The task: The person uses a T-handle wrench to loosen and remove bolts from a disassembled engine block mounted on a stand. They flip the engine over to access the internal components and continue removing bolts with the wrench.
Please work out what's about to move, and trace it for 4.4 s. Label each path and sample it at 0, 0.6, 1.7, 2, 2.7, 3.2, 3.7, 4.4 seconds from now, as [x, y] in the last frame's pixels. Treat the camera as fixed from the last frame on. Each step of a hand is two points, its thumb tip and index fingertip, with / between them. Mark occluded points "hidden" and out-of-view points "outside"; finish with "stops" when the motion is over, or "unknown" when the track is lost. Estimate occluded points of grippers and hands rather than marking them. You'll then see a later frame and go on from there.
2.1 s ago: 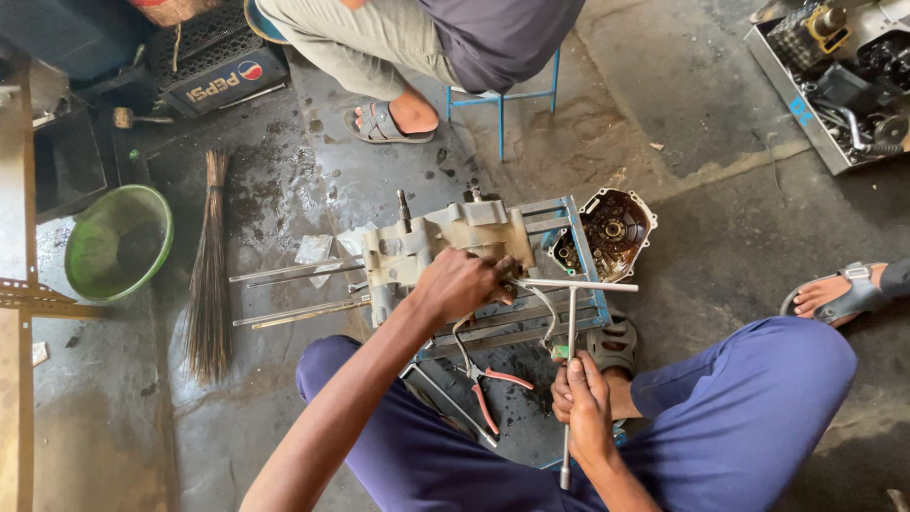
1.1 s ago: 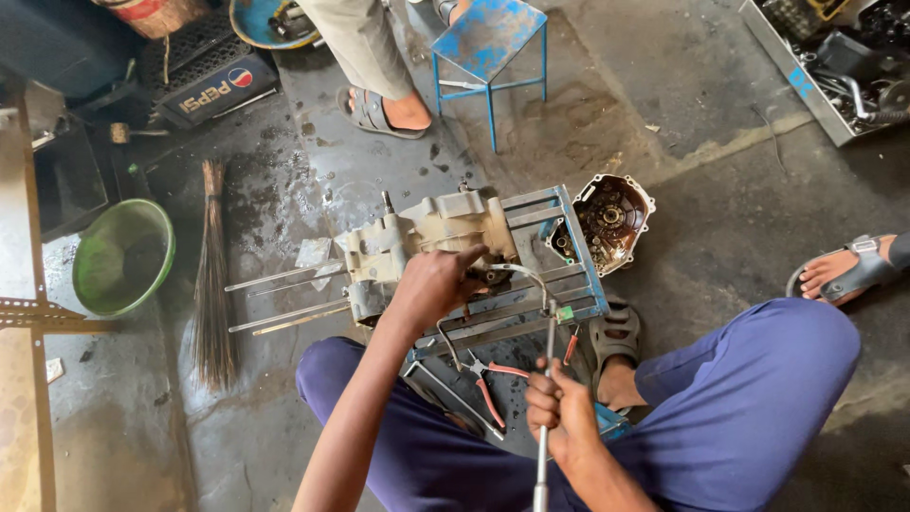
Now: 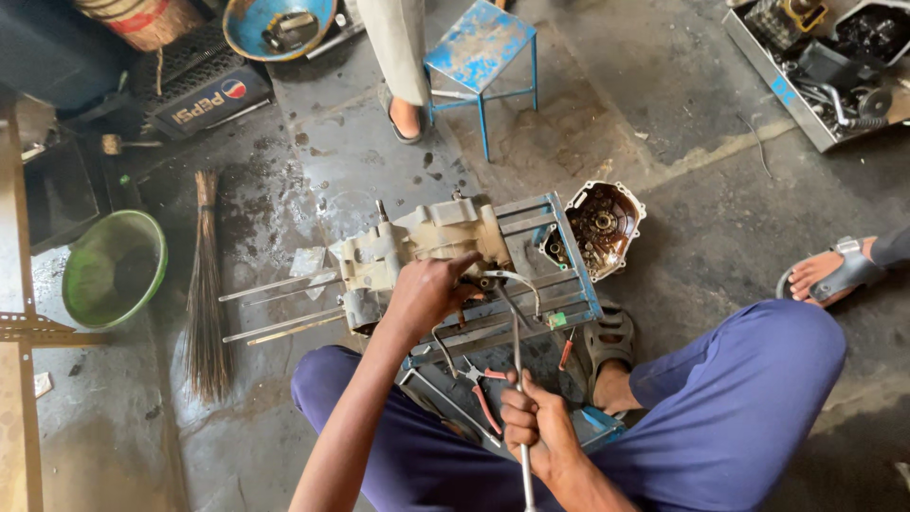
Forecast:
steel T-handle socket wrench: [520, 391] [528, 391] [609, 339] [581, 260] [552, 277] stops
sensor with grey cable and green connector: [475, 270] [473, 271] [472, 269] [454, 267] [478, 225] [519, 242] [545, 264] [544, 259]
left hand: [478, 293]/[478, 252] [476, 292]/[478, 253] [482, 295]/[476, 245] [474, 293]/[473, 236] [465, 245]/[485, 211] [512, 263]/[521, 219] [554, 284]/[526, 238] [552, 284]/[528, 234]
right hand: [530, 374]/[517, 380] [531, 370]/[522, 376] [611, 319]/[598, 328] [577, 244]/[565, 253] [562, 255]/[559, 248] [544, 275]/[545, 260] [595, 281]/[582, 269] [571, 283]/[573, 266]

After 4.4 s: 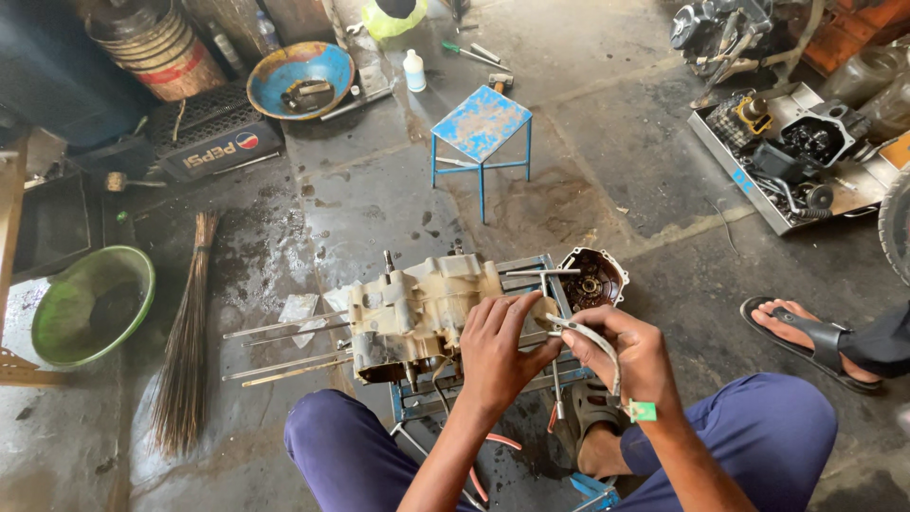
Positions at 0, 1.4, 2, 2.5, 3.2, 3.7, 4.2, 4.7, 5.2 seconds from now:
sensor with grey cable and green connector: [547, 316] [550, 312] [549, 311] [553, 310] [551, 319] [550, 320] [581, 320] stops
left hand: [554, 339]/[535, 292] [558, 336]/[545, 284] [557, 341]/[544, 285] [555, 341]/[550, 289] [552, 350]/[547, 294] [542, 345]/[535, 292] [581, 361]/[561, 285] [555, 357]/[533, 296] [547, 354]/[528, 299]
right hand: [571, 340]/[572, 324] [569, 340]/[573, 318] [556, 339]/[561, 324] [552, 339]/[567, 316] [566, 336]/[563, 314] [570, 349]/[571, 320] [623, 332]/[620, 317] [622, 335]/[624, 323] [627, 337]/[626, 328]

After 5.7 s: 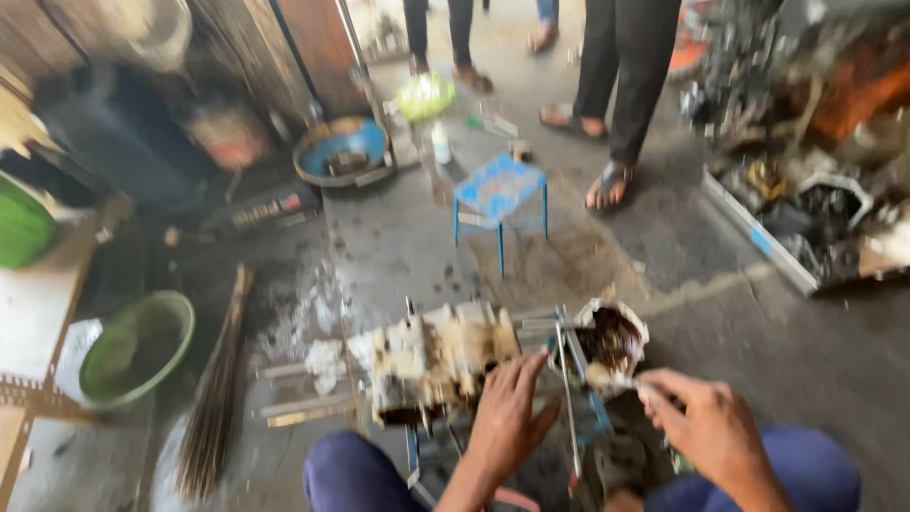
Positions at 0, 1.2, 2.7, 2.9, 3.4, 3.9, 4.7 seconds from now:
sensor with grey cable and green connector: [604, 378] [601, 391] [663, 365] [688, 335] [632, 366] [605, 371] [587, 348]
left hand: [556, 406]/[543, 350] [555, 409]/[543, 355] [573, 465]/[576, 418] [584, 492]/[589, 452] outside/[592, 508] outside/[569, 508] outside/[610, 495]
right hand: [641, 391]/[644, 382] [635, 396]/[637, 389] [702, 368]/[702, 364] [724, 340]/[727, 334] [638, 359]/[637, 354] [613, 365]/[613, 360] [646, 273]/[658, 262]

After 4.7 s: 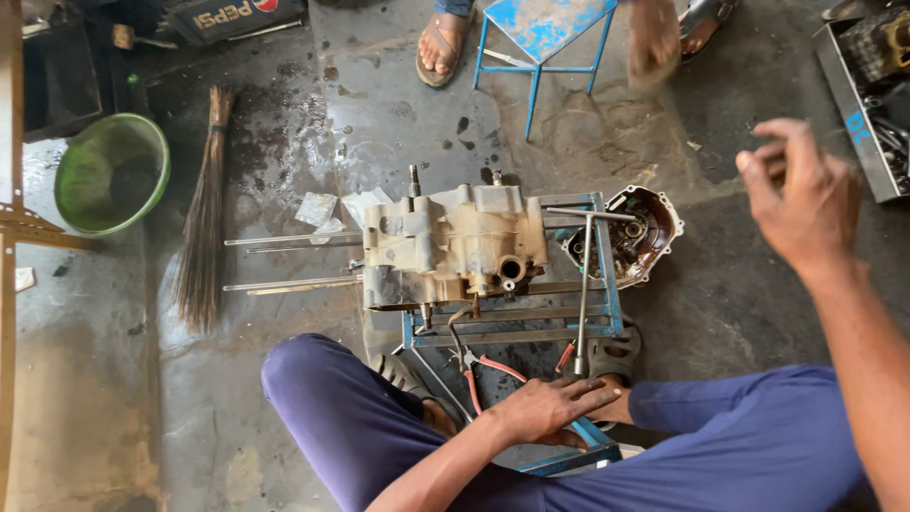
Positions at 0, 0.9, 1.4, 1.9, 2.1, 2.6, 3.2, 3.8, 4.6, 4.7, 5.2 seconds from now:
engine block with long studs: [452, 247] [452, 247] [452, 247] [452, 247] [452, 247] [452, 247] [452, 247] [455, 248] [454, 237] [460, 241] [486, 279]
left hand: [579, 449]/[609, 393] [502, 377]/[502, 335] [263, 310]/[313, 287] [250, 305]/[262, 295] [235, 299]/[247, 277] [263, 263]/[286, 227] [291, 253]/[313, 221] [312, 252]/[331, 225] [312, 257]/[332, 241] [310, 256]/[333, 242] [343, 257]/[355, 263]
right hand: [741, 158]/[765, 145] [687, 225]/[701, 199] [653, 215]/[666, 190] [653, 224]/[662, 212] [644, 213]/[633, 213] [621, 205]/[606, 206] [615, 190]/[590, 190] [573, 208]/[542, 193] [550, 199]/[542, 203] [561, 202]/[553, 202] [577, 223]/[553, 233]

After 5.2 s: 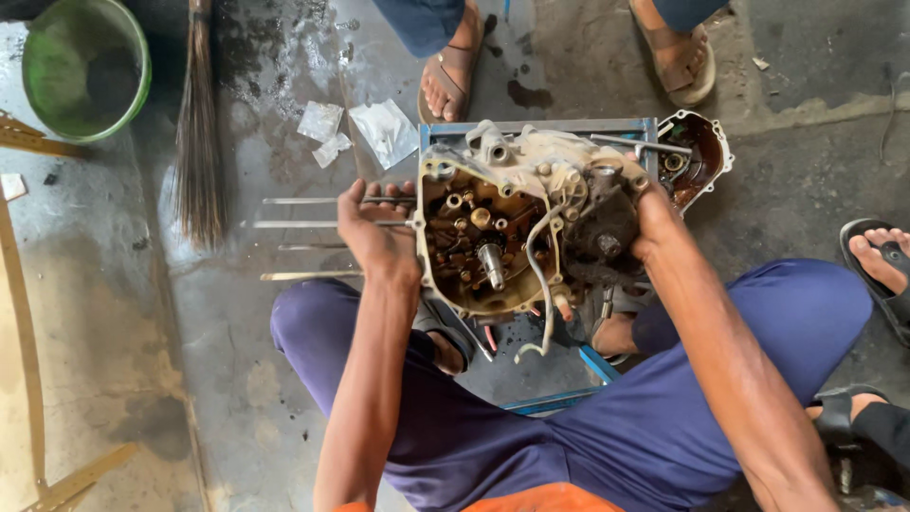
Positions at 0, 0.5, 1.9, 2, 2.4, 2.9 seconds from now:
steel T-handle socket wrench: [609, 294] [609, 294] [609, 294] [609, 294] [645, 217] outside
engine block with long studs: [523, 216] [525, 204] [513, 187] stops
left hand: [357, 183]/[371, 190] [373, 172]/[389, 181] [394, 172]/[397, 181] [389, 173]/[394, 192] [367, 180]/[376, 177] [339, 157]/[366, 160]
right hand: [629, 152]/[596, 162] [607, 142]/[583, 155] [663, 124]/[654, 138] [666, 135]/[659, 147] [637, 180]/[648, 181] [891, 38]/[841, 51]

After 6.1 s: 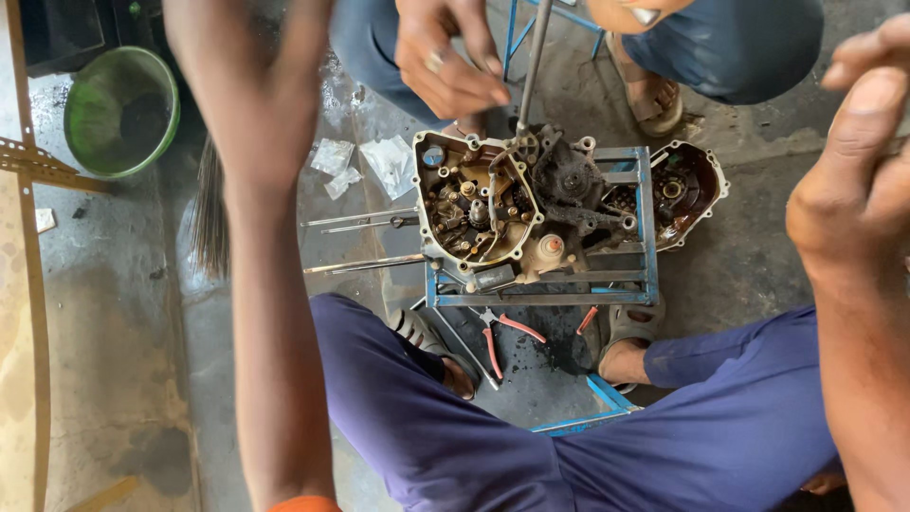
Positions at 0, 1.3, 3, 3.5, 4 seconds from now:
steel T-handle socket wrench: [536, 60] [536, 60] hidden [587, 30] [559, 15]
left hand: [332, 0]/outside [406, 195]/[398, 199] unknown
right hand: [828, 93]/[818, 91] [633, 221]/[638, 252] unknown

